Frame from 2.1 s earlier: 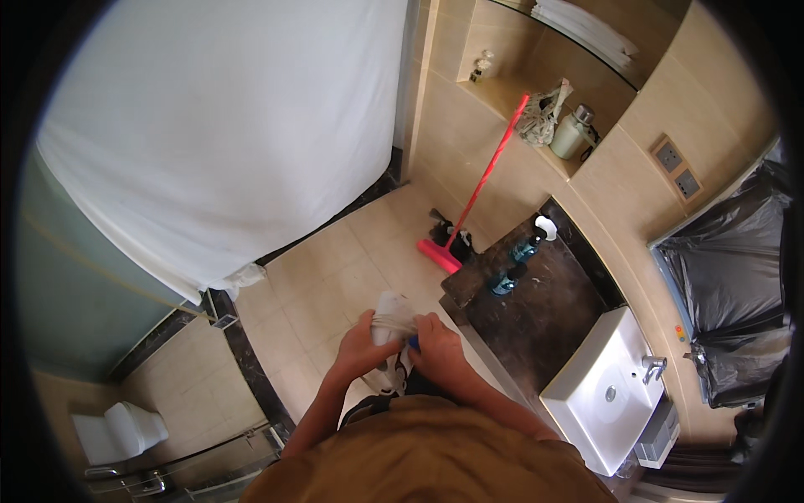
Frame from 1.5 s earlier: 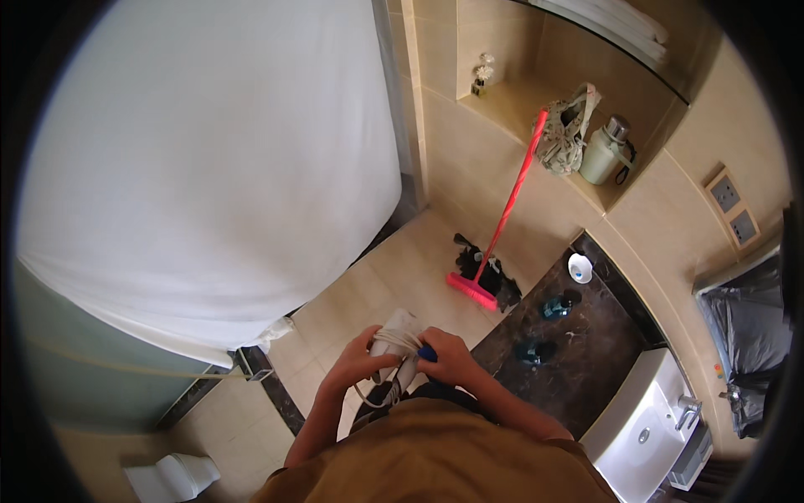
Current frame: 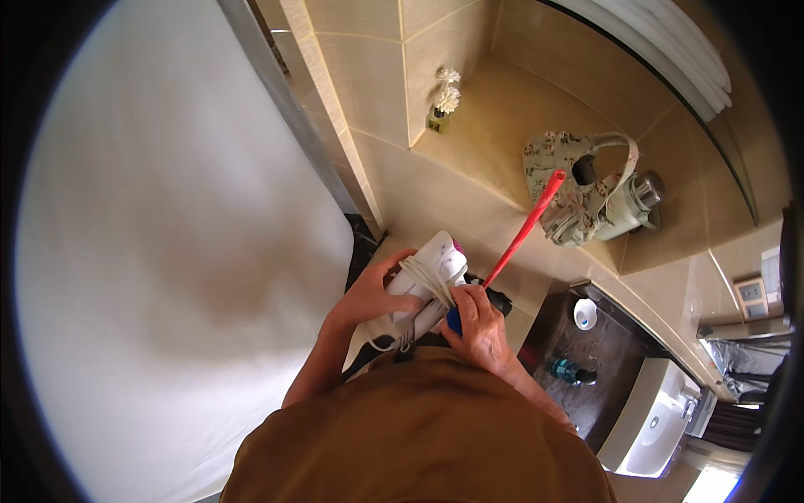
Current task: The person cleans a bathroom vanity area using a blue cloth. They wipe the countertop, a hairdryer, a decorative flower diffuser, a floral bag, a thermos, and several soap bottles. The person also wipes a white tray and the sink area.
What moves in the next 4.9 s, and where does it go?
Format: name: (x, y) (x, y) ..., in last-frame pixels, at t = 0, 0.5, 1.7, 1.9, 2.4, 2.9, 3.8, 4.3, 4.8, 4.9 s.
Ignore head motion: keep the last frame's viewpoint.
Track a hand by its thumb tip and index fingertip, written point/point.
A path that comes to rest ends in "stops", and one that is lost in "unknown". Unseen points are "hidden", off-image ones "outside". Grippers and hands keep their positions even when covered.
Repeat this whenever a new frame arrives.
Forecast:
white hairdryer with wrapped cord: (427, 280) (442, 197) (483, 145) (476, 148) (467, 156) (465, 160) (462, 146) (461, 142) (468, 150) (466, 152)
blue cloth: (454, 319) (462, 232) (504, 187) (494, 185) (476, 192) (477, 194) (478, 193) (476, 195) (486, 186) (487, 185)
left hand: (415, 305)/(416, 256) (432, 220)/(434, 181) (471, 157)/(480, 135) (468, 159)/(474, 138) (462, 171)/(466, 146) (465, 174)/(455, 147) (457, 167)/(455, 130) (449, 163)/(449, 120) (464, 167)/(458, 134) (467, 167)/(456, 146)
right hand: (446, 325)/(452, 289) (458, 240)/(465, 196) (499, 183)/(510, 154) (489, 186)/(499, 154) (474, 196)/(480, 160) (476, 202)/(488, 162) (474, 175)/(485, 167) (462, 191)/(475, 170) (484, 188)/(490, 159) (490, 186)/(494, 156)

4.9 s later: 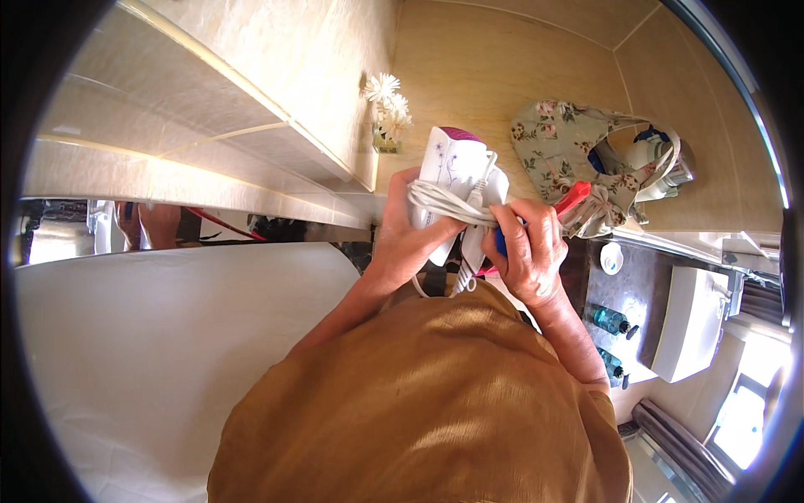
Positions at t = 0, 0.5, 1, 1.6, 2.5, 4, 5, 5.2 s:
white hairdryer with wrapped cord: (454, 192) (448, 196) (447, 195) (461, 203) (461, 203) (417, 211) (423, 206) (440, 186)
blue cloth: (500, 239) (491, 221) (487, 224) (482, 228) (497, 245) (434, 124) (436, 66) (457, 102)
left hand: (463, 216)/(431, 175) (459, 208)/(428, 192) (460, 211)/(427, 196) (463, 218)/(478, 181) (472, 215)/(461, 162) (413, 234)/(396, 180) (420, 232)/(402, 179) (435, 217)/(416, 161)
right hand: (500, 228)/(500, 203) (495, 212)/(487, 181) (487, 220)/(481, 187) (484, 227)/(481, 191) (489, 215)/(492, 200) (442, 143)/(447, 111) (419, 95)/(412, 75) (436, 142)/(429, 112)

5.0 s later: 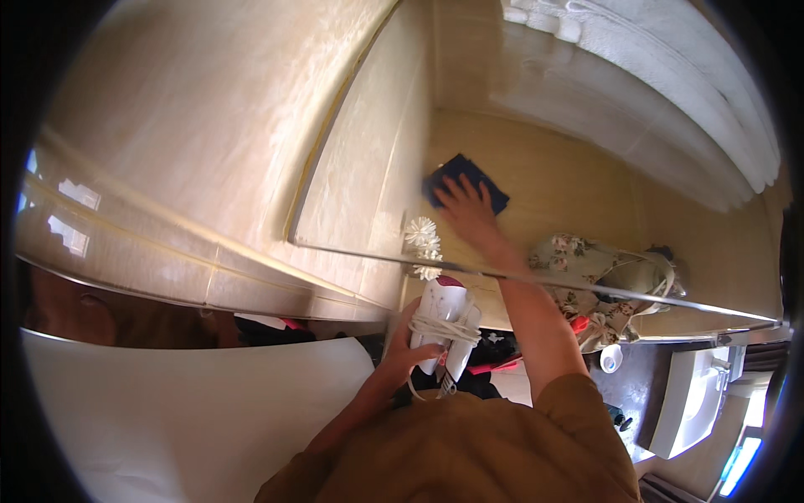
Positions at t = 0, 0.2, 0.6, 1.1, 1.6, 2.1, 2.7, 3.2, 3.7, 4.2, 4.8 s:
white hairdryer with wrapped cord: (445, 327) (461, 313) (486, 228) (478, 193) (468, 199) stops
blue cloth: (465, 184) (482, 225) (504, 284) (499, 279) (523, 275) (499, 279) (500, 278) (518, 271) (492, 280) (495, 278) (502, 283)
glass diffuser with white flowers: (423, 249) (423, 249) (423, 249) (423, 249) (423, 249) (423, 249) (459, 261) (485, 291) (553, 406) (599, 455) (599, 463)
left hand: (441, 351)/(427, 299) (455, 341)/(442, 286) (499, 252)/(469, 216) (484, 207)/(443, 166) (509, 263)/(509, 230) (454, 287)/(402, 259) (464, 286)/(447, 245) (493, 327)/(487, 281) (530, 429)/(559, 369) (571, 479)/(602, 391) (565, 480)/(598, 398)
right hand: (447, 212)/(442, 191) (460, 263)/(456, 234) (482, 315)/(486, 286) (482, 315)/(485, 286) (485, 311)/(486, 282) (482, 312)/(485, 283) (480, 313)/(483, 283) (484, 311)/(487, 283) (502, 310)/(493, 283) (512, 304)/(499, 274) (503, 320)/(492, 285)

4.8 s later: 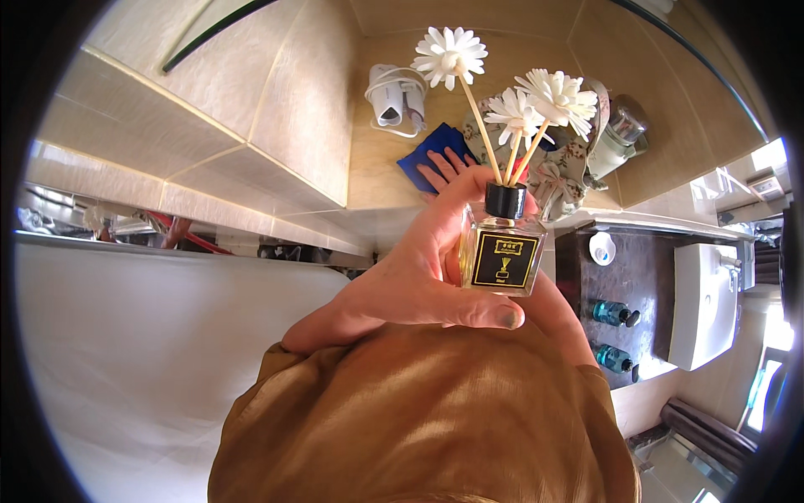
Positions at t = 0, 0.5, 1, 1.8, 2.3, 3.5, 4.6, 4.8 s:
blue cloth: (437, 156) (437, 156) (441, 156) (443, 156) (445, 155) (425, 183) (551, 150) (551, 151)
glass diffuser with white flowers: (504, 226) (520, 231) (538, 234) (550, 232) (558, 232) (552, 197) (527, 164) (529, 166)
left hand: (515, 329)/(527, 200) (523, 323)/(528, 202) (536, 317)/(538, 201) (550, 307)/(544, 202) (555, 306)/(549, 203) (543, 249)/(536, 172) (525, 199)/(510, 142) (531, 214)/(508, 140)
right hand: (446, 193)/(429, 163) (447, 192)/(432, 163) (448, 191)/(432, 163) (451, 192)/(436, 162) (454, 192)/(439, 160) (453, 209)/(442, 192) (533, 223)/(529, 152) (537, 224)/(533, 153)

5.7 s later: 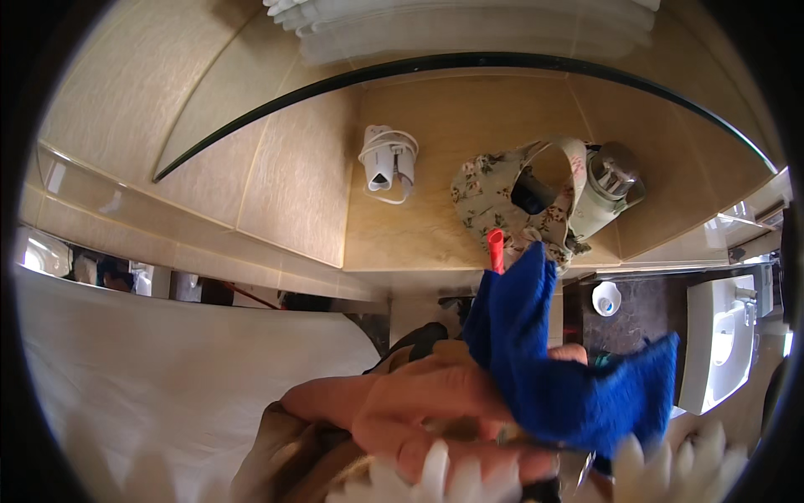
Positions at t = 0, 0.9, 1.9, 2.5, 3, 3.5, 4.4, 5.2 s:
blue cloth: (559, 371) (475, 269) (420, 244) (432, 244) (500, 314) (570, 304) (547, 236) (489, 218)
glass diffuser with white flowers: (553, 475) (432, 298) (361, 209) (347, 207) stops
floral fabric bag: (515, 201) (515, 201) (515, 201) (515, 201) (515, 201) (525, 212) (436, 171) (430, 182)
left hand: (496, 444)/(549, 403) (448, 372)/(421, 266) (368, 233)/(354, 205) (403, 256)/(386, 226) (484, 215)/(459, 168) (527, 182)/(509, 142) (391, 138)/(385, 131) (409, 181)/(394, 179)
right hand: (513, 415)/(531, 304) (452, 348)/(476, 273) (426, 279)/(410, 249) (439, 273)/(423, 254) (522, 309)/(509, 283) (589, 300)/(590, 283) (565, 229)/(560, 209) (498, 250)/(486, 229)

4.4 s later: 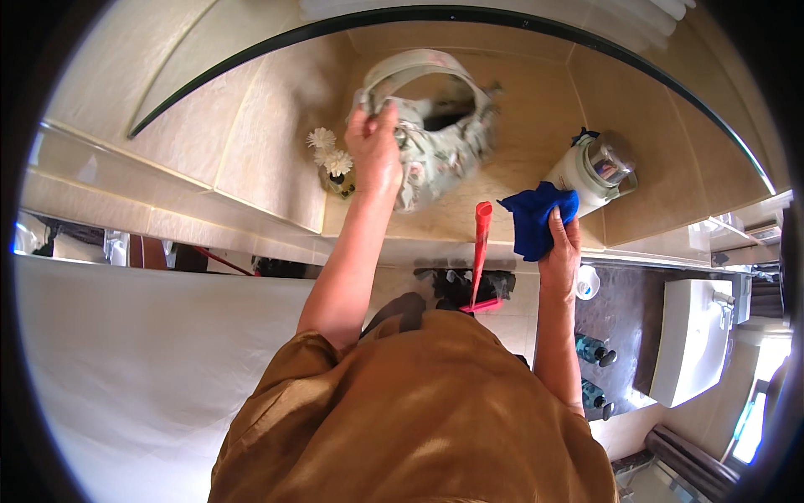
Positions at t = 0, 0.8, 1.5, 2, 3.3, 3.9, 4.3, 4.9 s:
blue cloth: (538, 216) (480, 192) (500, 176) (508, 205) (483, 130) (574, 186) (574, 207) (553, 226)
pale green thermos with steel cap: (592, 174) (592, 174) (592, 174) (594, 168) (530, 184) (555, 126) (560, 127) (587, 133)
left hand: (391, 100)/(385, 93) (404, 146)/(388, 143) (535, 194)/(505, 143) (593, 214)/(560, 142) (540, 221)/(485, 171) (565, 162)/(525, 114) (563, 166)/(530, 117) (586, 168)/(561, 123)
right hand: (557, 211)/(553, 192) (486, 225)/(475, 203) (477, 219)/(481, 188) (502, 246)/(515, 216) (475, 160)/(466, 136) (542, 199)/(562, 173) (542, 217)/(565, 193) (525, 239)/(533, 216)

